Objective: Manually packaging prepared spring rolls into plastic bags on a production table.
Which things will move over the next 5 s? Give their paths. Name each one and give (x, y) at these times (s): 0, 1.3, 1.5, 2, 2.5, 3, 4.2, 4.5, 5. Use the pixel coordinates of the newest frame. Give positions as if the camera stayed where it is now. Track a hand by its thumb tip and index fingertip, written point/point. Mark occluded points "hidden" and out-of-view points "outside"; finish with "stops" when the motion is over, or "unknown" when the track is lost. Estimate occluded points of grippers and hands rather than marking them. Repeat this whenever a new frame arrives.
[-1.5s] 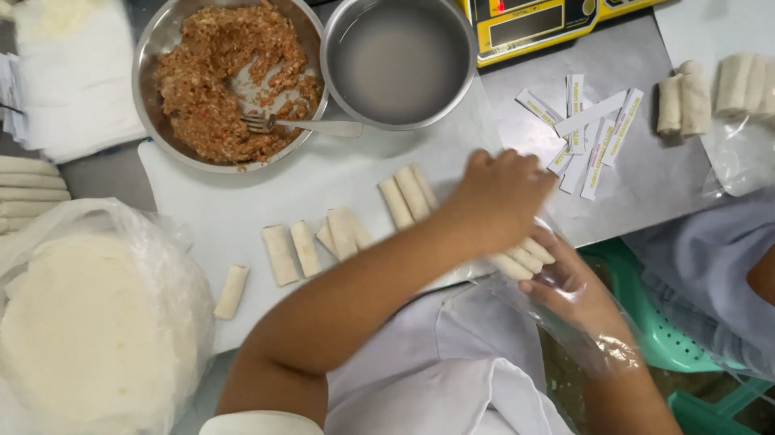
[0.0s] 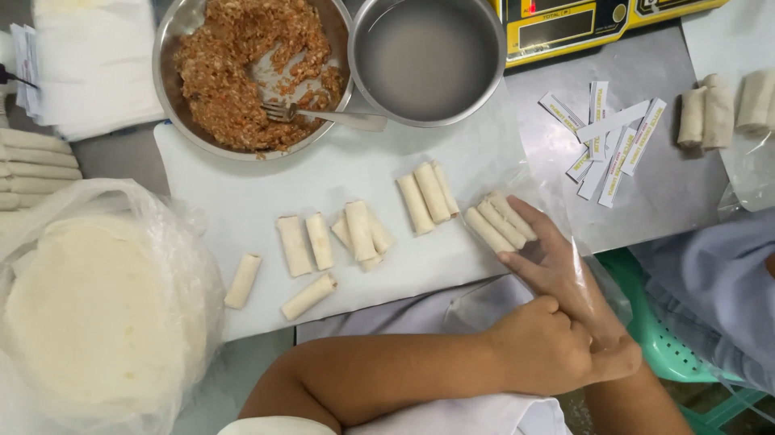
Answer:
clear plastic bag: (547, 268) (566, 270) (582, 293) (548, 259) (544, 261) (542, 264) (519, 255) (490, 247) (490, 247)
left hand: (581, 337)/(626, 348) (561, 166)/(564, 163) (586, 236)/(588, 206) (589, 339)/(605, 361) (580, 336)/(602, 353) (582, 346)/(601, 356) (511, 381)/(530, 365) (415, 357)/(405, 356) (336, 309)/(327, 290)
right hand: (501, 254)/(510, 199) (508, 276)/(511, 219) (503, 276)/(499, 228) (505, 256)/(522, 196) (513, 261)/(507, 214) (520, 281)/(529, 230) (569, 357)/(575, 351) (468, 289)/(441, 262) (438, 214)/(455, 185)

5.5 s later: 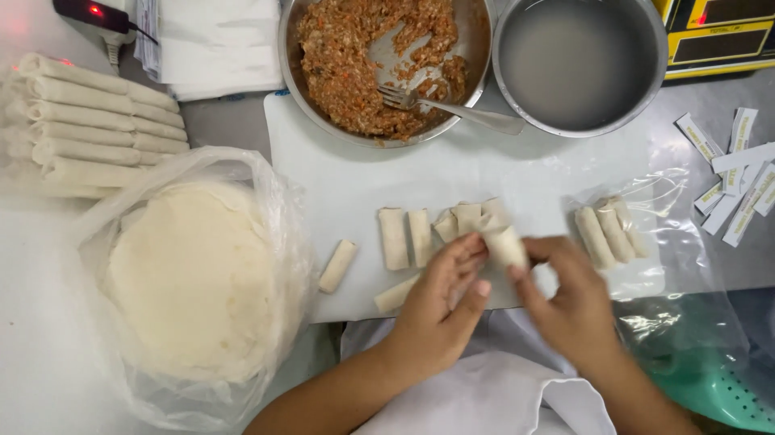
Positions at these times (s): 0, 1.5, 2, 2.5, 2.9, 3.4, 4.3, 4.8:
bunch of spring rolls: (504, 244) (484, 303) (494, 307) (497, 304) (501, 307) (500, 308) (446, 307) (461, 304)
single spring roll: (495, 211) (495, 211) (495, 211) (495, 211) (495, 211) (495, 211) (501, 225) (498, 281)
left hand: (484, 283)/(478, 237) (474, 287)/(485, 246) (486, 298)/(500, 252) (486, 295)/(503, 250) (490, 298)/(507, 254) (506, 314)/(508, 252) (457, 296)/(461, 266) (475, 291)/(482, 249)
right hand: (519, 264)/(520, 245) (517, 333)/(517, 295) (512, 352)/(511, 295) (531, 332)/(521, 293) (532, 341)/(523, 300) (506, 358)/(520, 312) (506, 260)/(509, 219) (511, 316)/(512, 272)

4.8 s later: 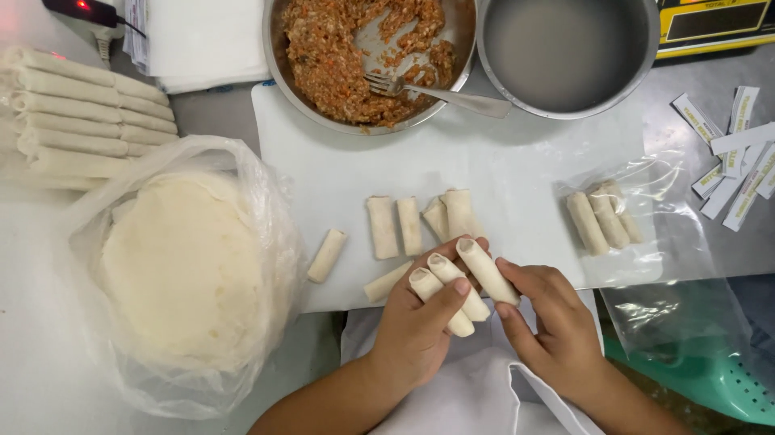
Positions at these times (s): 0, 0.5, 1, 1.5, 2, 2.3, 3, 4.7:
bunch of spring rolls: (451, 295) (464, 294) (485, 296) (510, 298) (518, 306) (516, 313) (517, 284) hidden
single spring roll: (488, 271) (485, 285) (505, 284) (529, 283) (531, 287) (529, 295) (525, 260) hidden
left hand: (465, 281)/(475, 240) (470, 287)/(478, 241) (493, 295)/(495, 240) (504, 295)/(505, 235) (474, 300)/(484, 218) (466, 326)/(488, 212) (420, 314)/(441, 209) (418, 316)/(415, 246)
right hand: (505, 308)/(506, 263) (507, 342)/(499, 276) (512, 352)/(521, 274) (508, 340)/(541, 274) (515, 352)/(529, 276) (515, 359)/(522, 282) (530, 322)/(521, 244) unknown

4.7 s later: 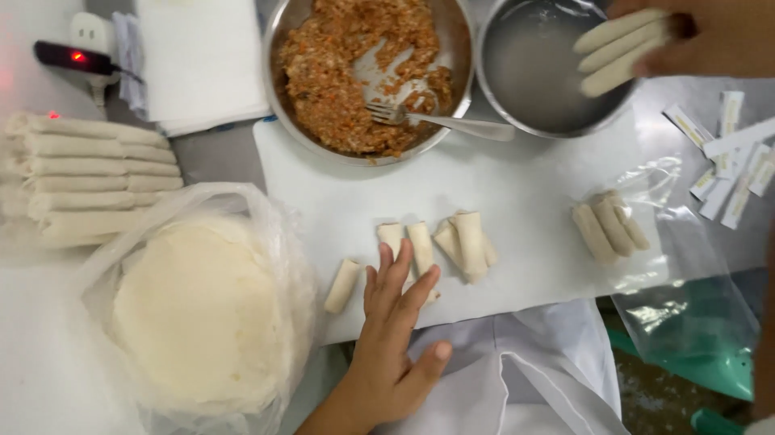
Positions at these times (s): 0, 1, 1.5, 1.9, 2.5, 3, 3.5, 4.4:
clear plastic bag: (666, 278) (691, 268) (706, 265) (690, 258) (672, 245) (684, 228) (671, 223) (637, 238)
bunch of spring rolls: hidden (759, 394) (729, 357) (690, 299) (712, 257) (686, 244) (619, 242) (674, 199)
single spring roll: hidden (758, 380) (729, 352) (699, 298) (726, 260) (700, 245) (635, 238) (683, 194)
left hand: (445, 344)/(434, 273) (728, 338)/(715, 354) (735, 350)/(713, 371) (734, 347)/(721, 370) (718, 334)/(718, 357) (748, 311)/(738, 333) (719, 303)/(732, 324) (755, 312)/(745, 326)

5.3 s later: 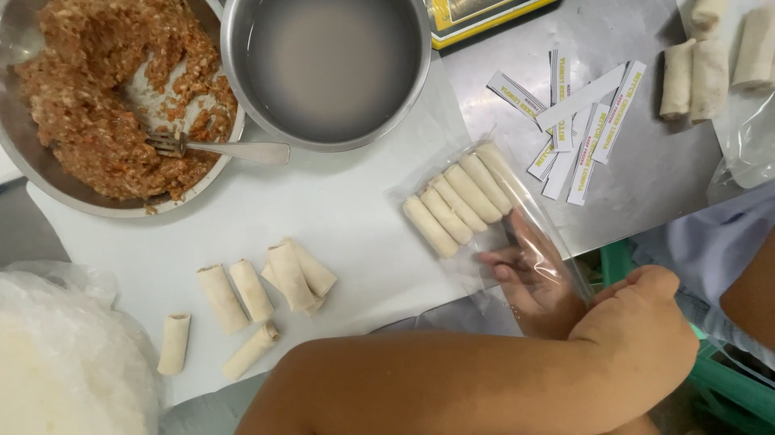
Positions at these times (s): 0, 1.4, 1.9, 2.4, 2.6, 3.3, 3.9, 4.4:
clear plastic bag: (496, 232) (512, 249) (509, 244) (505, 241) (505, 243) (506, 234) (497, 244) (493, 250)
bunch of three spring rolls: (443, 215) (462, 228) (460, 228) (453, 227) (454, 228) (433, 218) (440, 219) (435, 225)
left hand: (610, 337)/(607, 349) (444, 206)/(445, 179) (438, 203)/(441, 175) (428, 206)/(435, 181) (430, 211)/(436, 183) (486, 284)/(477, 256) (533, 353)/(545, 365) (532, 354)/(540, 371)
right hand: (501, 268)/(514, 213) (505, 261)/(502, 238) (506, 255)/(500, 233) (498, 262)/(489, 238) (497, 256)/(492, 240) (487, 273)/(483, 260) (487, 278)/(465, 259) (483, 278)/(471, 269)

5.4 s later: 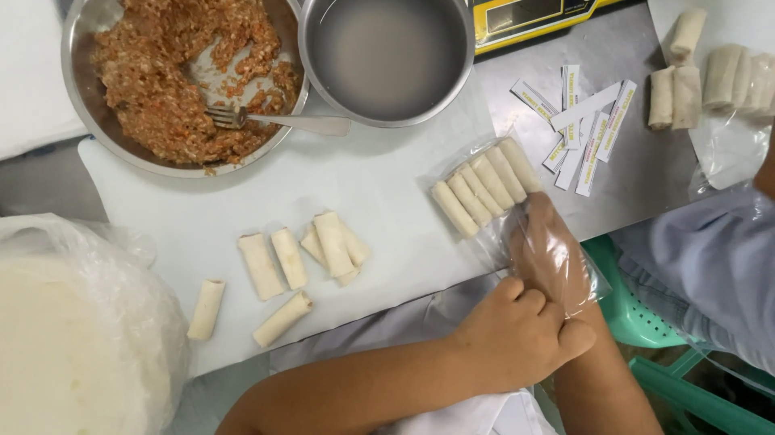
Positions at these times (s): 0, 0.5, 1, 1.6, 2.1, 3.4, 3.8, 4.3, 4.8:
clear plastic bag: (518, 227) (517, 230) (516, 231) (529, 231) (559, 200) (523, 224) (523, 221) (511, 241) (483, 257)
bunch of three spring rolls: (469, 199) (469, 199) (469, 199) (488, 203) (467, 223) (456, 264) (457, 258) stops
bunch of spring rolls: (507, 173) (507, 174) (507, 174) (509, 177) (504, 181) (470, 217) (470, 212) stops
single spring roll: (521, 166) (520, 168) (520, 167) (522, 170) (514, 171) (475, 204) (476, 199) stops
left hand: (540, 320)/(560, 330) (537, 321)/(560, 328) (538, 323)/(561, 329) (471, 229)/(487, 209) (402, 236)/(419, 229) (393, 273)/(405, 287) (389, 279)/(403, 291) (380, 278)/(399, 285) (350, 334)/(357, 338)
right hand: (508, 237)/(501, 229) (519, 241)/(520, 238) (521, 243)/(524, 244) (508, 268)/(513, 251) (515, 264)/(507, 247) (511, 278)/(489, 272) (496, 281)/(487, 261) (514, 279)/(505, 258) unknown

